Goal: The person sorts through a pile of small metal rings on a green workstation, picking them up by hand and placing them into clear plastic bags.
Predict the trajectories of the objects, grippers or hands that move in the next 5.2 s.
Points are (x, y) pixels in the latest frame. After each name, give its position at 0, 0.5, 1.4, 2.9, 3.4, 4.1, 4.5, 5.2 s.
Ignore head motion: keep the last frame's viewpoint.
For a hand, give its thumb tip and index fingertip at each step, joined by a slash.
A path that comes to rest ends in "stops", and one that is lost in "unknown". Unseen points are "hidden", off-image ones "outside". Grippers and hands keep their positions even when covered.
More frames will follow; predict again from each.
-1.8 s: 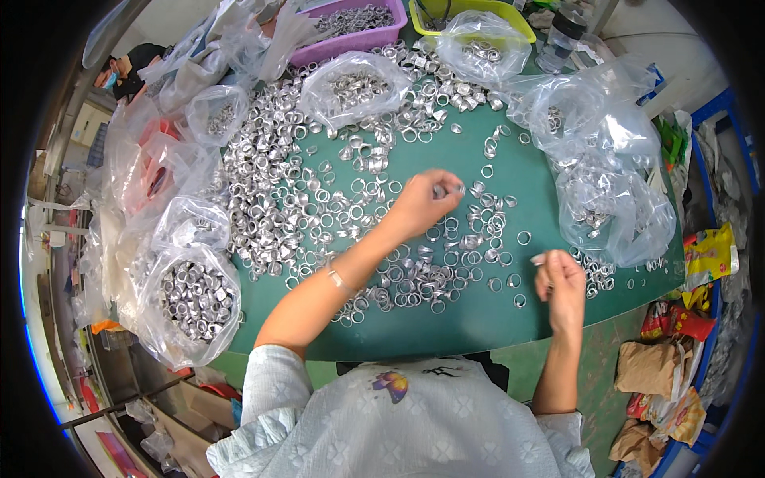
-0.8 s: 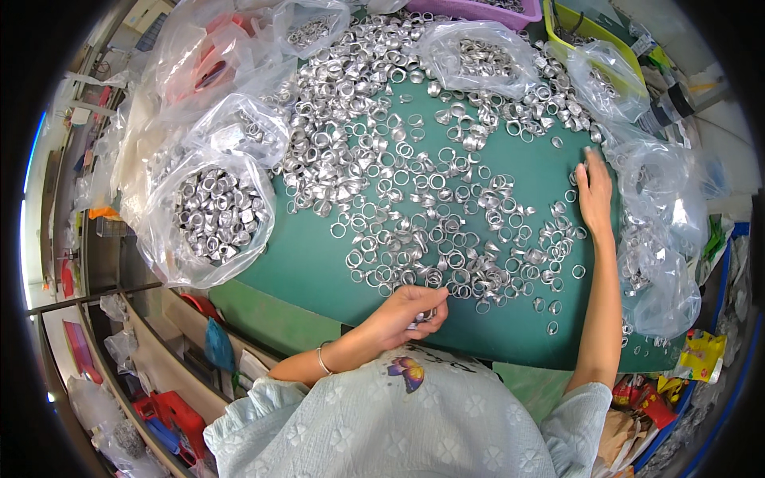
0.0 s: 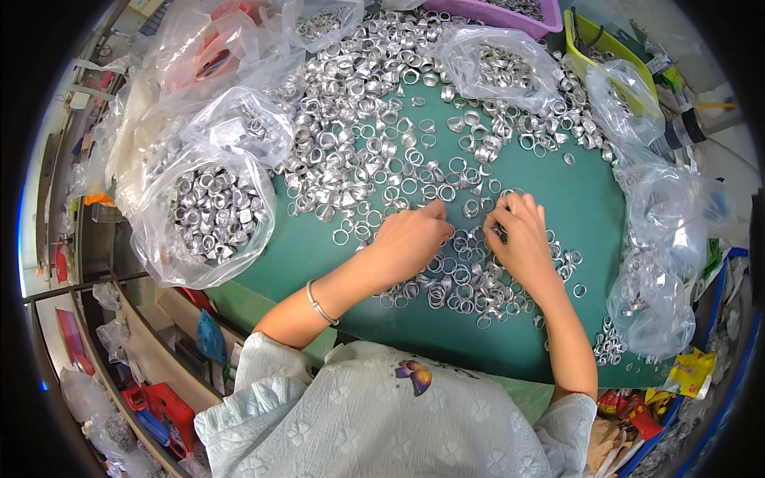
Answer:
silver metal ring: hidden (480, 206) (611, 342) hidden hidden hidden hidden hidden
left hand: (443, 233)/(444, 230) (439, 209)/(441, 201) (429, 231)/(436, 226) (391, 305)/(388, 290) (389, 308)/(385, 285) (375, 285)/(372, 264) (373, 278)/(370, 259) (367, 266)/(366, 262)
right hand: (487, 224)/(493, 215) (485, 211)/(482, 200) (606, 329)/(611, 328) (456, 291)/(457, 267) (413, 296)/(414, 272) (424, 277)/(428, 263) (402, 239)/(403, 230) (479, 270)/(485, 268)

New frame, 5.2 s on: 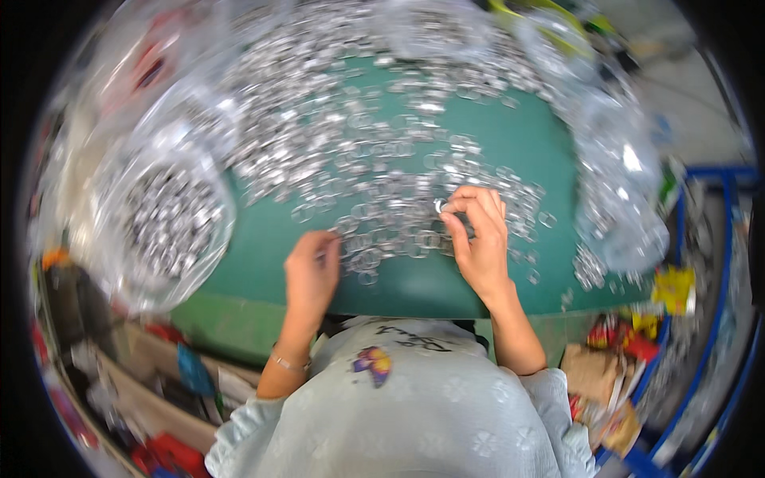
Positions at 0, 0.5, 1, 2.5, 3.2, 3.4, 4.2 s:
handful of silver rings: (333, 254) (335, 246) hidden (387, 273) (402, 250) (514, 255) hidden
silver metal ring: (441, 207) (594, 272) hidden hidden hidden hidden hidden
silver metal ring: hidden hidden hidden (428, 257) (487, 249) (538, 273) (584, 284)
left hand: (335, 241)/(334, 237) (353, 236)/(356, 221) (353, 230)/(356, 221) (429, 273)/(426, 241) (406, 224)/(424, 219) (530, 233)/(536, 238) (596, 261)/(607, 247)
right hand: (450, 216)/(455, 213) (584, 263)/(592, 259) (388, 222)/(380, 190) (432, 249)/(411, 252) (498, 250)/(482, 246) (543, 274)/(534, 267) (581, 282)/(574, 277)

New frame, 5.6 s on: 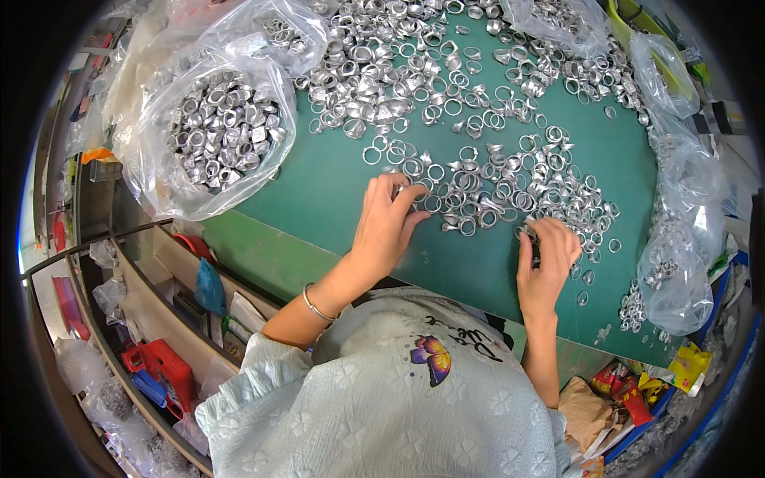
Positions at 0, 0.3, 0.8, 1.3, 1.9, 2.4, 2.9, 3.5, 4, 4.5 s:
silver metal ring: hidden hidden hidden hidden hidden (514, 233) (510, 247) (510, 259) (506, 260) (506, 236)
silver metal ring: hidden hidden hidden hidden hidden hidden (483, 242) (485, 258) (482, 260) (478, 262)
silver metal ring: hidden hidden hidden hidden hidden hidden hidden (514, 230) (514, 230) (535, 253)
left hand: (423, 218)/(425, 192) (457, 243)/(466, 223) (448, 221)/(445, 215) (461, 224)/(465, 213) (514, 239)/(517, 222) (500, 224)/(506, 233) (502, 258)/(511, 226) (504, 264)/(521, 246) (500, 258)/(516, 251) (485, 246)/(499, 245)
right hand: (523, 236)/(532, 225) (521, 250)/(533, 240) (527, 258)/(538, 247) (536, 246)/(544, 243) (528, 240)/(533, 233) (520, 242)/(529, 232) (516, 242)/(523, 223) (510, 241)/(521, 223) (508, 243)/(523, 229) (521, 262)/(536, 239)

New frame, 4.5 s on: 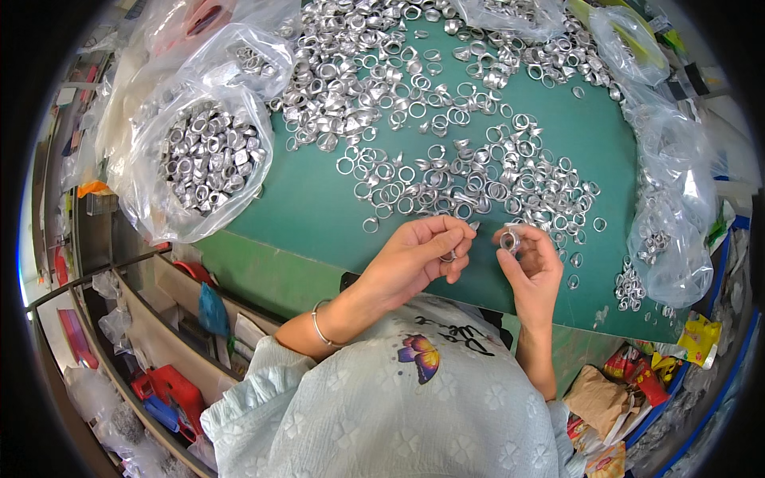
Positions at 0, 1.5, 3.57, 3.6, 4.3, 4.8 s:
silver metal ring: (509, 240) (502, 242) (520, 265) (520, 268) hidden hidden
left hand: (452, 239)/(468, 236) (260, 84)/(268, 71) (418, 199)/(435, 176) (436, 217)/(455, 193) (502, 200)/(517, 168) (457, 230)/(480, 217)
right hand: (496, 251)/(508, 226) (510, 242)/(498, 242) (510, 270)/(518, 247) (510, 272)/(519, 250) (646, 239)/(662, 232) (482, 266)/(498, 228)

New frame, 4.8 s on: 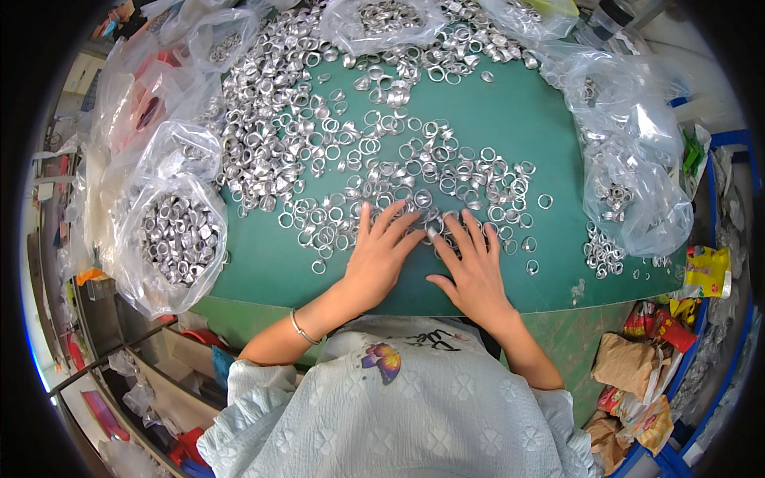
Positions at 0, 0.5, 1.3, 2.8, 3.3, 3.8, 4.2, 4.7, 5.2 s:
silver metal ring: hidden hidden hidden hidden (364, 245) (371, 274) (375, 273) hidden hidden
left hand: (404, 249)/(421, 231) (371, 243)/(355, 216) (374, 258)/(391, 253) (372, 284)/(382, 279) (349, 275)/(335, 253) (378, 290)/(374, 258) (378, 288)/(374, 258) (357, 259)/(353, 240) (358, 246)/(353, 225)
right hand: (437, 275)/(440, 237) (499, 229)/(501, 214) (399, 269)/(394, 238) (403, 256)/(399, 233) (369, 249)/(370, 236) (377, 264)/(368, 273) (382, 267)/(377, 268) (377, 240)/(376, 218) (388, 222)/(384, 210)

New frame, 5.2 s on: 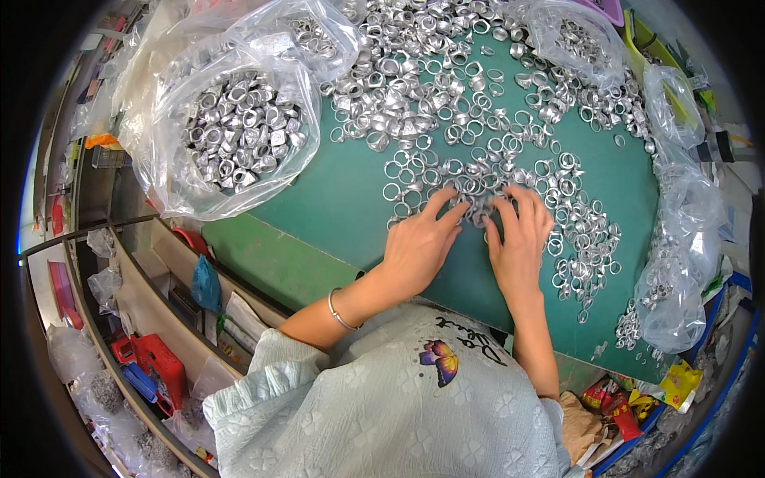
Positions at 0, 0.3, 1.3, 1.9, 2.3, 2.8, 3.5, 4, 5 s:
silver metal ring: hidden hidden (490, 206) (560, 114) (601, 52) hidden hidden hidden hidden
small bunch of silver rings: hidden hidden hidden hidden hidden (474, 249) (483, 270) (491, 268) hidden
silver metal ring: hidden hidden hidden hidden hidden (515, 248) (503, 269) (513, 277) (497, 281)
left hand: (454, 231)/(462, 210) (448, 231)/(450, 223) (469, 256)/(476, 260) (451, 250)/(469, 251) (455, 239)/(472, 212) (482, 269)/(498, 181) (491, 294)/(512, 201) (492, 279)/(510, 266) (470, 287)/(508, 240)
right hand: (494, 222)/(500, 210) (509, 232)/(515, 220) (499, 218)/(504, 203) (615, 115)/(605, 116) (603, 71)/(600, 61) (517, 265)/(514, 251) (497, 288)/(504, 277) (504, 291)/(513, 282) (484, 300)/(498, 285)

